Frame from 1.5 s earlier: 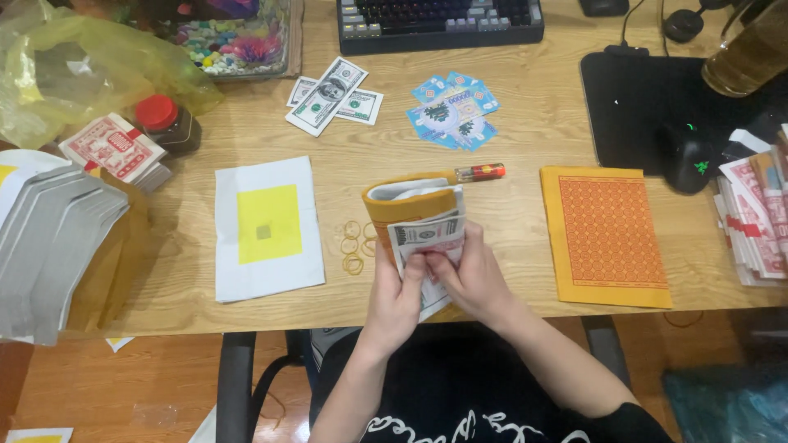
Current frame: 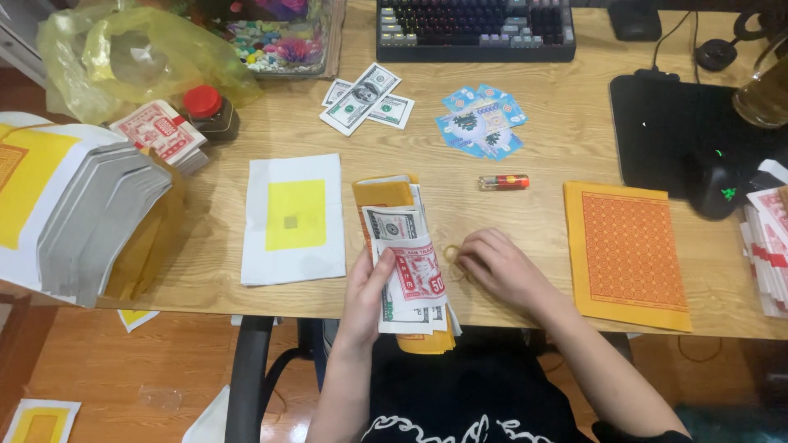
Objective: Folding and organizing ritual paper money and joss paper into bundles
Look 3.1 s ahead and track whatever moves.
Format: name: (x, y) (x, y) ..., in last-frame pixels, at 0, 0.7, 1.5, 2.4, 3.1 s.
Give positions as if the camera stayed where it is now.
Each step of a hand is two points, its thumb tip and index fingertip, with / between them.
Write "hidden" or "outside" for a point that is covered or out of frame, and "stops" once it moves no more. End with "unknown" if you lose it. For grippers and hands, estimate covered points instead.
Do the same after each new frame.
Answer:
folded orange joss paper bundle with banknotes: (405, 265) (454, 280) (437, 243) (474, 208) (523, 193)
yellow rubber band: (458, 256) (487, 248) (529, 236) (517, 225) hidden
left hand: (386, 249)/(398, 230) (442, 265)/(448, 248) (421, 227)/(427, 212) (495, 251)/(490, 250) (459, 199)/(463, 199)
right hand: (460, 260)/(459, 257) (466, 278)/(464, 238) (519, 255)/(511, 211) (501, 226)/(506, 208) (528, 193)/(538, 174)

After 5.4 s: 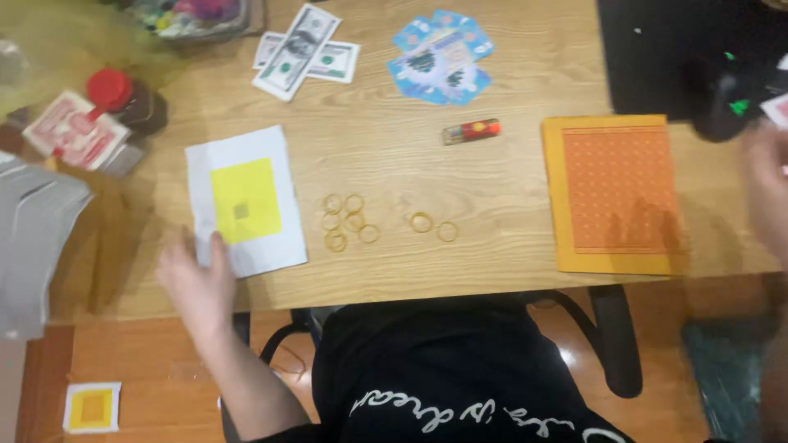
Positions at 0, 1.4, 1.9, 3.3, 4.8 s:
white joss paper stack with yellow square: (245, 202) (520, 199) (521, 205) (511, 174) hidden
orange patterned joss paper stack: (614, 193) (640, 139) (634, 158) (515, 90) (294, 214)
left hand: (212, 235)/(184, 226) (461, 194)/(461, 185) (465, 195)/(460, 200) (436, 217)/(438, 189) (296, 230)/(292, 204)

